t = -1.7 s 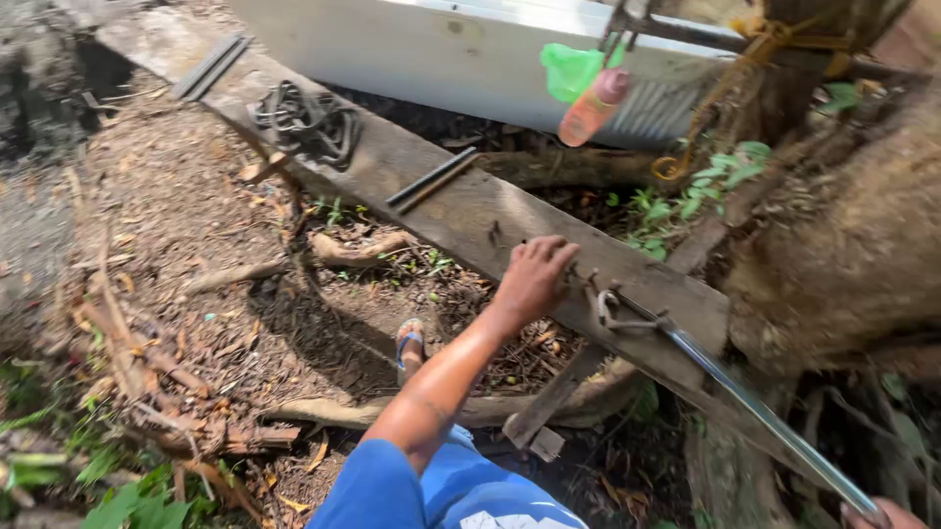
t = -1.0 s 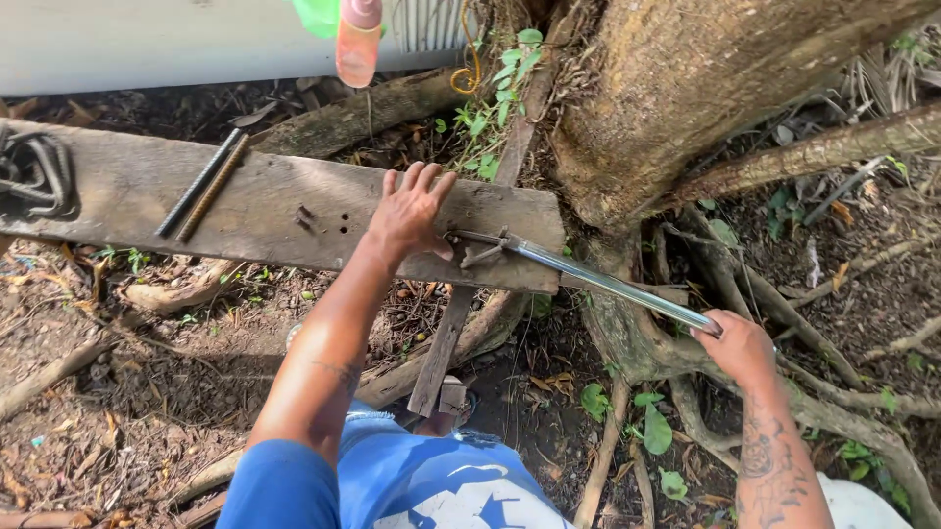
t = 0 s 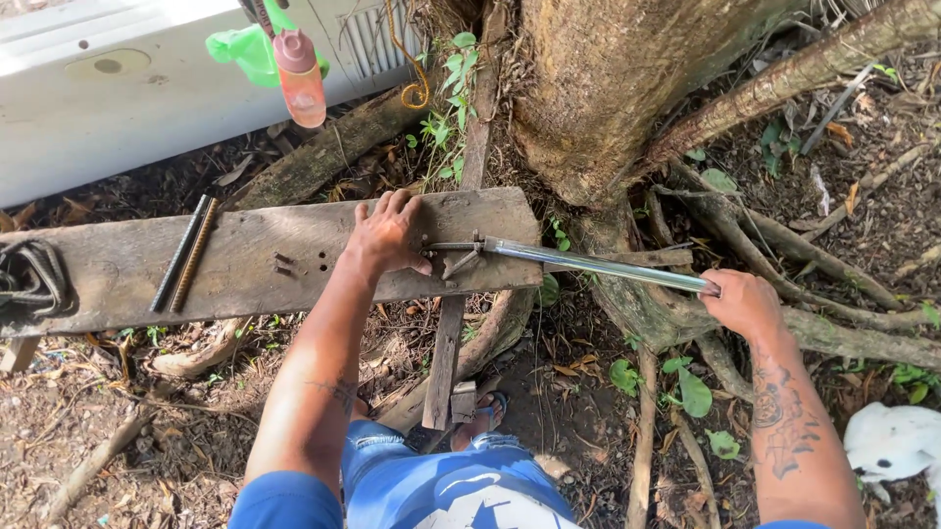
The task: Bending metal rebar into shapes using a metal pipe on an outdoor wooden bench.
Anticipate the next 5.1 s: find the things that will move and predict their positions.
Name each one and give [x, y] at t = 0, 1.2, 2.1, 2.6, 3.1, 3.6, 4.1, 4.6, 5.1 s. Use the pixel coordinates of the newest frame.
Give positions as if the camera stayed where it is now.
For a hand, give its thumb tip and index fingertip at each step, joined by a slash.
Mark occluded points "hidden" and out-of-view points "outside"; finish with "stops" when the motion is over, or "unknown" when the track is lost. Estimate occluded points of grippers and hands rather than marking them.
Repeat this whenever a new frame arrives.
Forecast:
long shiny metal pipe: [600, 266] [621, 264] [607, 250] [601, 231] [595, 230] [582, 238] [564, 295] [557, 310] [543, 327]
left hand: [425, 280]/[419, 193] [426, 275]/[411, 211] [427, 252]/[417, 192] [431, 262]/[419, 187] [436, 243]/[429, 167] [433, 218]/[418, 147] [435, 241]/[405, 168] [426, 248]/[410, 170] [422, 251]/[412, 173]
right hand: [705, 296]/[703, 287] [712, 281]/[724, 285] [709, 271]/[719, 277] [703, 248]/[711, 254] [692, 255]/[700, 261] [679, 295]/[689, 304] [648, 381]/[667, 372] [632, 405]/[640, 397] [599, 441]/[609, 445]

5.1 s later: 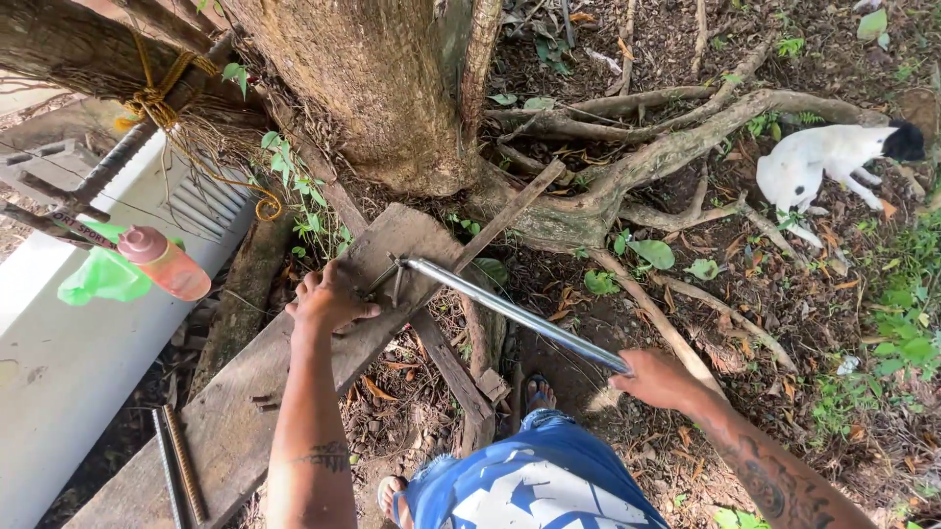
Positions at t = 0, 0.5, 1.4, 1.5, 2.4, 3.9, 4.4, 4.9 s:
long shiny metal pipe: [518, 316] [518, 323] [590, 265] [631, 263] [512, 302] [417, 321] [296, 316] [336, 289]
left hand: [379, 319]/[334, 259] [620, 346]/[605, 334] [739, 362]/[685, 352] [746, 367]/[717, 359] [551, 409]/[544, 386] [504, 405]/[495, 422] [408, 330]/[406, 341] [430, 356]/[430, 367]
right hand: [613, 383]/[624, 381] [615, 404]/[621, 401] [707, 391]/[706, 390] [718, 430]/[713, 426] [603, 342]/[564, 361] [422, 362]/[429, 360] [311, 338]/[315, 341] [337, 317]/[340, 316]

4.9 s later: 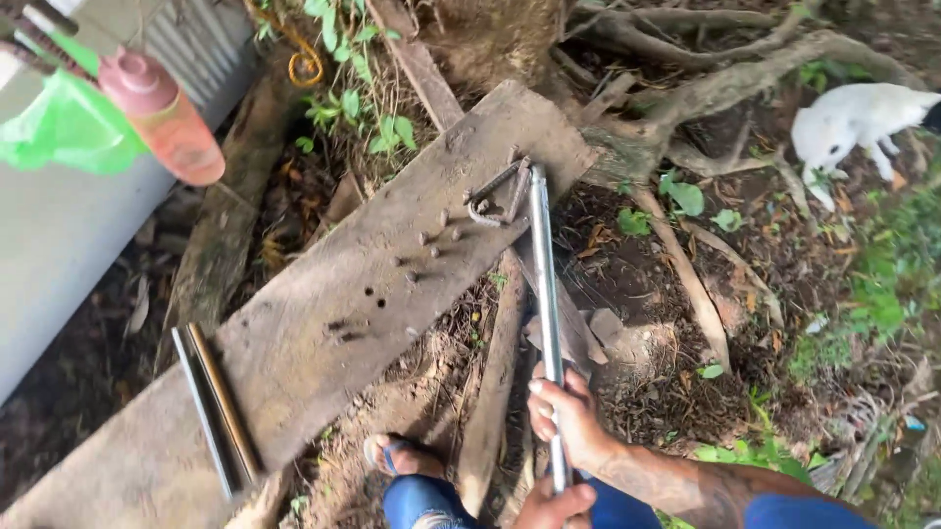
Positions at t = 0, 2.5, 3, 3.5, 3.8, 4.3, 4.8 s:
long shiny metal pipe: [548, 323] [669, 373] [660, 356] [662, 361] [657, 333] [671, 362] [639, 372]
right hand: [537, 381]/[540, 378] [545, 467]/[549, 461] [536, 433]/[538, 426] [613, 468]/[602, 455] [687, 432]/[698, 405] [723, 368]/[729, 367] [727, 364]/[727, 367]

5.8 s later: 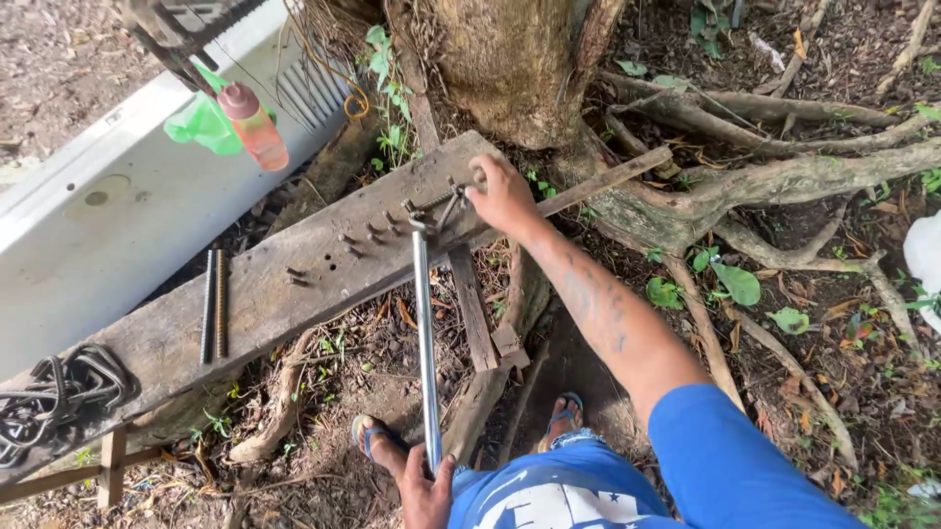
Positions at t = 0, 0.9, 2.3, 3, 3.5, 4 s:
long shiny metal pipe: [426, 350] [432, 344] [432, 338] [429, 333] [430, 331] [401, 425]
bent rebar piece: [448, 206] [451, 217] [444, 205] [452, 195] [446, 199] [434, 238]
left hand: [450, 457]/[434, 449] [447, 450]/[438, 449] [457, 433]/[448, 436] [453, 428]/[445, 433] [452, 429]/[443, 435] [401, 528]/[389, 527]
right hand: [470, 190]/[474, 168] [476, 199]/[467, 190] [457, 191]/[450, 189] [478, 192]/[475, 181] [474, 191]/[472, 180] [459, 223]/[455, 211]

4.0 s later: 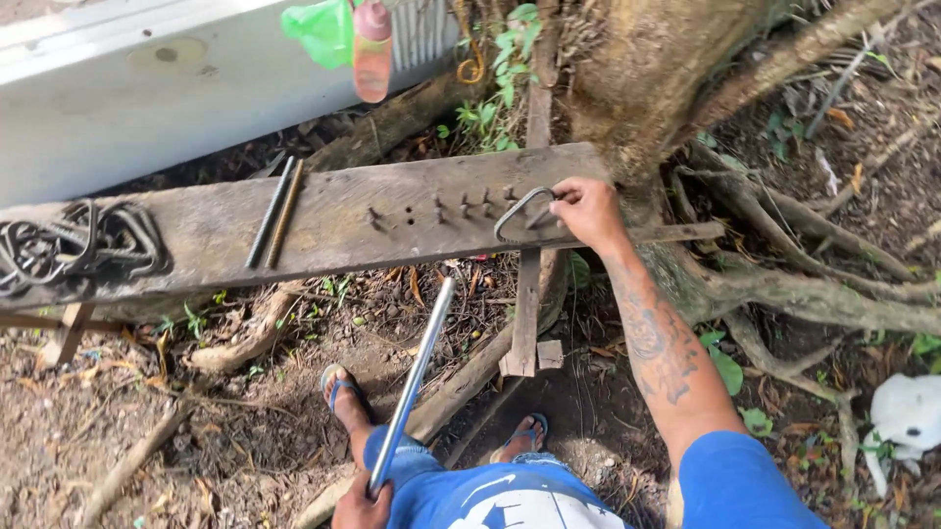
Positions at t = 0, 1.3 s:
long shiny metal pipe: [412, 385] [212, 520]
short rusty straight rebar: [284, 213] [275, 248]
left hand: [390, 483]/[378, 478] outside
right hand: [551, 205]/[550, 193] [251, 308]/[255, 302]

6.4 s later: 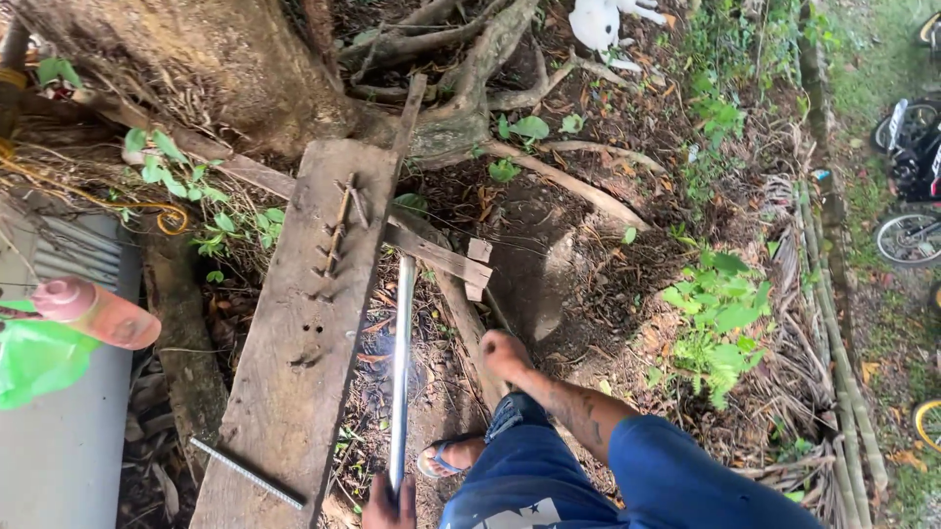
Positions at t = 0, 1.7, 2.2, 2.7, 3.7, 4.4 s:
long shiny metal pipe: hidden [438, 325] [411, 419] [397, 389] [364, 323] [379, 285]
right hand: [484, 355]/[481, 352] [552, 337]/[553, 334] [457, 201]/[462, 198] [439, 187]/[445, 188] [414, 242]/[414, 245] [459, 318]/[452, 323]

